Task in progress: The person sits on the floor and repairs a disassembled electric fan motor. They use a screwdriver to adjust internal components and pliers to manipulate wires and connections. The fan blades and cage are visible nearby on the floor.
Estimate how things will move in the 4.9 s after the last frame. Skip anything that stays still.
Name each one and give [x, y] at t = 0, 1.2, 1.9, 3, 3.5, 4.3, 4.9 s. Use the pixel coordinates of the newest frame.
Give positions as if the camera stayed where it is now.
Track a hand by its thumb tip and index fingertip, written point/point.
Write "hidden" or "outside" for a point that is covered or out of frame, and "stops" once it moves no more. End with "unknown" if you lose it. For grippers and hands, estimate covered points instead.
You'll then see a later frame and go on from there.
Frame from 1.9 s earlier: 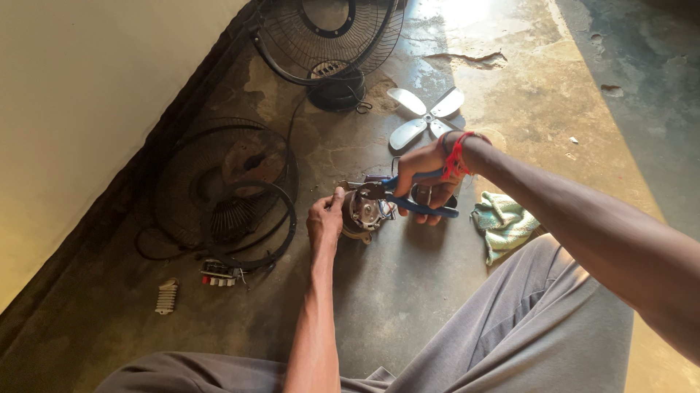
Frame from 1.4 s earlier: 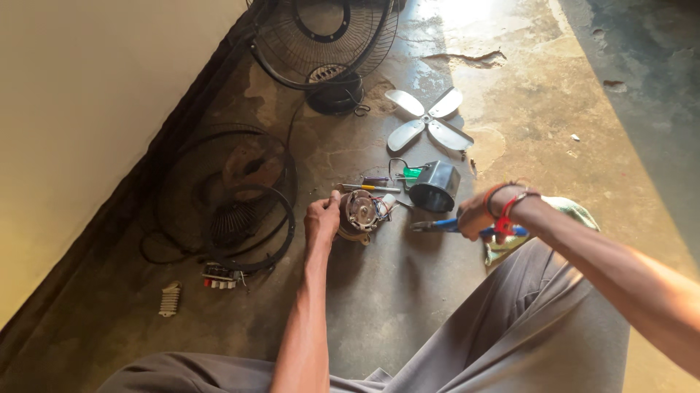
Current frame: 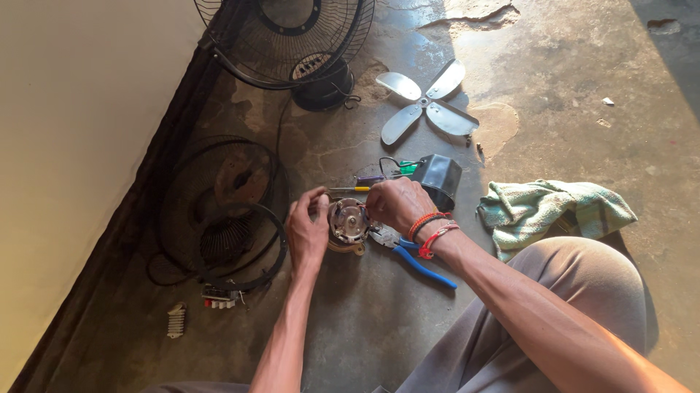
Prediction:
fan motor with capacitor: [348, 223] [345, 210] [351, 207] [348, 206] [346, 201] [339, 204] [342, 207]
black motor cover: [437, 180] [421, 183] [427, 174] [378, 158] [369, 168] [356, 167] [356, 169]
left hand: [324, 198]/[321, 192] [356, 223]/[323, 191] [355, 237]/[350, 182] [365, 214]/[327, 177] [360, 211]/[312, 154] [348, 209]/[307, 161] [356, 192]/[304, 159]
right hand: [376, 210]/[370, 210] [406, 180]/[441, 162] [409, 170]/[451, 156] [365, 183]/[391, 135] [366, 168]/[375, 138] [363, 177]/[362, 149] [354, 178]/[364, 161]

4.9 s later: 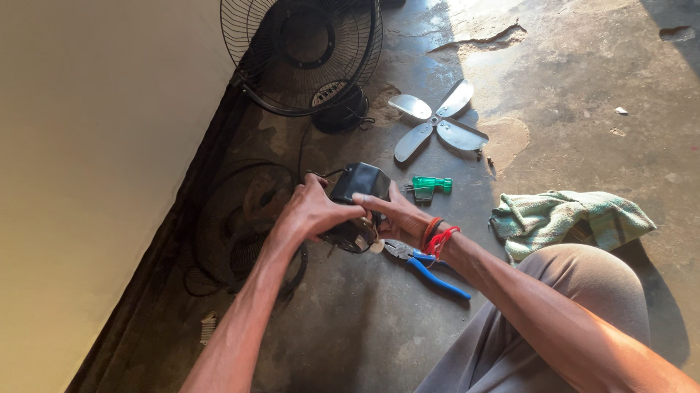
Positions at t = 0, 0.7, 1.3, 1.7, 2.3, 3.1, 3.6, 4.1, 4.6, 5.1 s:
fan motor with capacitor: [350, 227] [347, 204] [338, 213] [331, 217] [341, 205] [346, 196] [347, 196] [345, 198] [336, 204] [321, 208]
black motor cover: [361, 190] [380, 184] [367, 190] [359, 199] [384, 197] [390, 193] [392, 194] [391, 195] [380, 199] [362, 200]
left hand: [362, 212]/[314, 182] [364, 212]/[323, 187] [318, 198]/[323, 202] [311, 196]/[323, 212] [284, 184]/[325, 191] [376, 213]/[328, 179] [380, 217]/[328, 178] [373, 219]/[325, 182] [355, 216]/[349, 204] [325, 213]/[323, 199]
right hand: [358, 200]/[372, 181] [382, 170]/[371, 185] [371, 170]/[369, 164] [365, 179]/[364, 179] [383, 173]/[366, 189] [392, 169]/[366, 190] [393, 169]/[368, 190] [392, 170]/[368, 192] [386, 174]/[369, 189] [369, 185]/[373, 175]

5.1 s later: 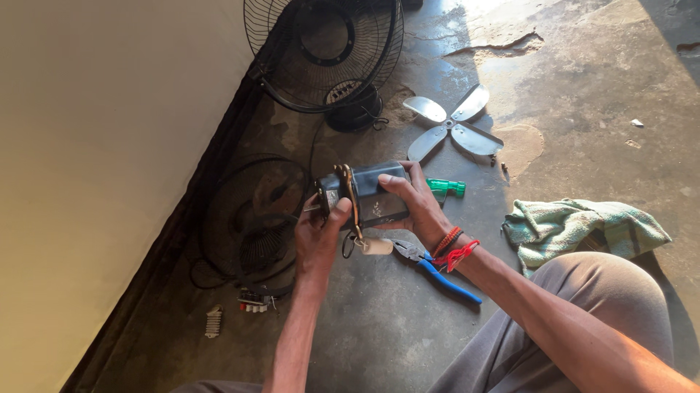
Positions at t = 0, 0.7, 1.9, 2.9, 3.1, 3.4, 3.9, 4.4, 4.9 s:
blue-handled pliers: [432, 263] [432, 263] [432, 263] [432, 263] [432, 263] [420, 260] [433, 276] [370, 282] [373, 286]
fan motor with capacitor: [339, 200] [322, 213] [337, 231] [363, 243] [370, 245] [366, 238] [356, 241] [365, 238] [367, 239]
black motor cover: [381, 193] [396, 174] [424, 210] stops
left hand: [345, 205]/[339, 192] [285, 214]/[314, 200] [306, 225]/[351, 218] [322, 219]/[341, 233] [348, 218]/[340, 226] [375, 238]/[344, 218] [351, 237]/[340, 226] [359, 235]/[348, 223] [362, 233]/[347, 222]
right hand: [388, 179]/[390, 169] [404, 162]/[406, 146] [410, 204]/[401, 195] [412, 253]/[420, 246] [447, 292]/[454, 255] [452, 291]/[455, 261] [464, 268]/[478, 270] [419, 274]/[441, 281] [427, 276]/[448, 279]

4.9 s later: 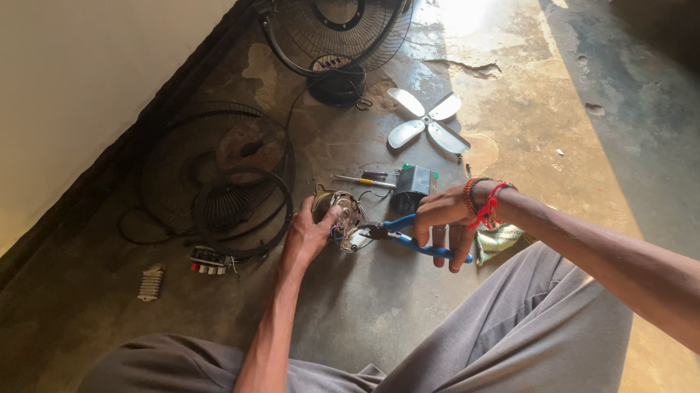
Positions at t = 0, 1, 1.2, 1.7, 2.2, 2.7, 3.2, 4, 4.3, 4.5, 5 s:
blue-handled pliers: [405, 234] [401, 224] [396, 207] [381, 196] [384, 189] [384, 191] [380, 185] [387, 188] [402, 188] [408, 215] [403, 228]
left hand: [338, 207]/[316, 198] [340, 207]/[321, 197] [341, 207]/[324, 198] [345, 207]/[323, 195] [345, 205]/[317, 192] [347, 207]/[330, 200] [347, 206]/[325, 196] [351, 204]/[326, 193] [349, 204]/[324, 192] [345, 206]/[327, 197] [343, 205]/[328, 198]
right hand: [423, 242]/[430, 251] [419, 234]/[422, 238] [410, 214]/[414, 219] [399, 205]/[409, 211] [403, 191]/[413, 197] [394, 196]/[394, 206] [411, 188]/[418, 194] [405, 197]/[411, 200] [434, 201]/[438, 197] [431, 225]/[433, 226] [421, 236]/[425, 240]

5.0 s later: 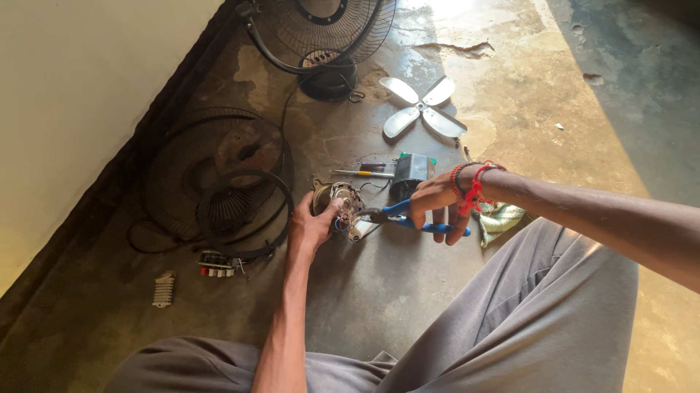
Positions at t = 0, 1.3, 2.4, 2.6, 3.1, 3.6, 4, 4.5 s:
blue-handled pliers: [400, 217] [406, 245] stops
left hand: [341, 201]/[326, 195] [336, 201]/[319, 195] [330, 206]/[314, 199] [329, 207]/[310, 198] [327, 203]/[311, 198] [327, 205]/[308, 198] [328, 204]/[312, 198] [330, 202]/[314, 197]
right hand: [418, 224]/[424, 227] [353, 213]/[362, 217] [354, 214]/[356, 213] [353, 216]/[359, 217] [348, 216]/[354, 216] [350, 217]/[353, 204] [348, 212]/[360, 218] [352, 214]/[353, 209]

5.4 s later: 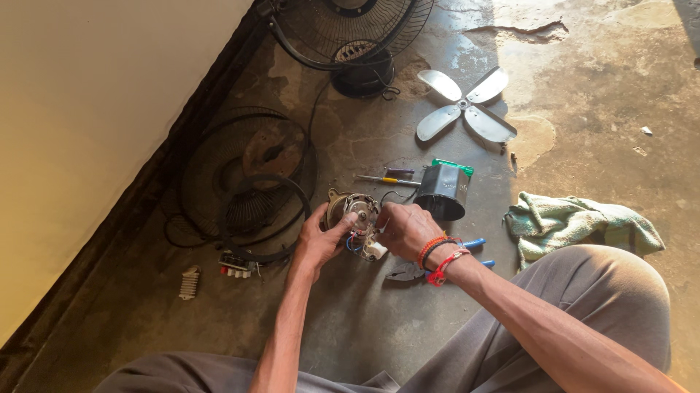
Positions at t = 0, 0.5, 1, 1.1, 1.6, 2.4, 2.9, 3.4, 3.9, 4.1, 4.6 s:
fan motor with capacitor: [353, 217] [353, 217] [353, 218] [354, 218] [354, 219] [310, 238] [311, 203] [349, 210] [348, 216] [347, 217] [354, 217]
left hand: [354, 216]/[342, 206] [353, 217]/[340, 207] [354, 217]/[342, 207] [353, 218]/[341, 207] [354, 217]/[343, 206] [304, 243]/[288, 225] [301, 208]/[290, 195] [351, 213]/[328, 199] [354, 220]/[331, 207] stops
right hand: [375, 231]/[382, 226] [373, 228]/[388, 244] [375, 237]/[385, 238] [373, 229]/[390, 242] [394, 212]/[393, 206] [375, 225]/[370, 217] [403, 211]/[385, 199] [359, 188]/[365, 183] [348, 201]/[354, 195] [349, 200]/[357, 193] [361, 196]/[362, 194]

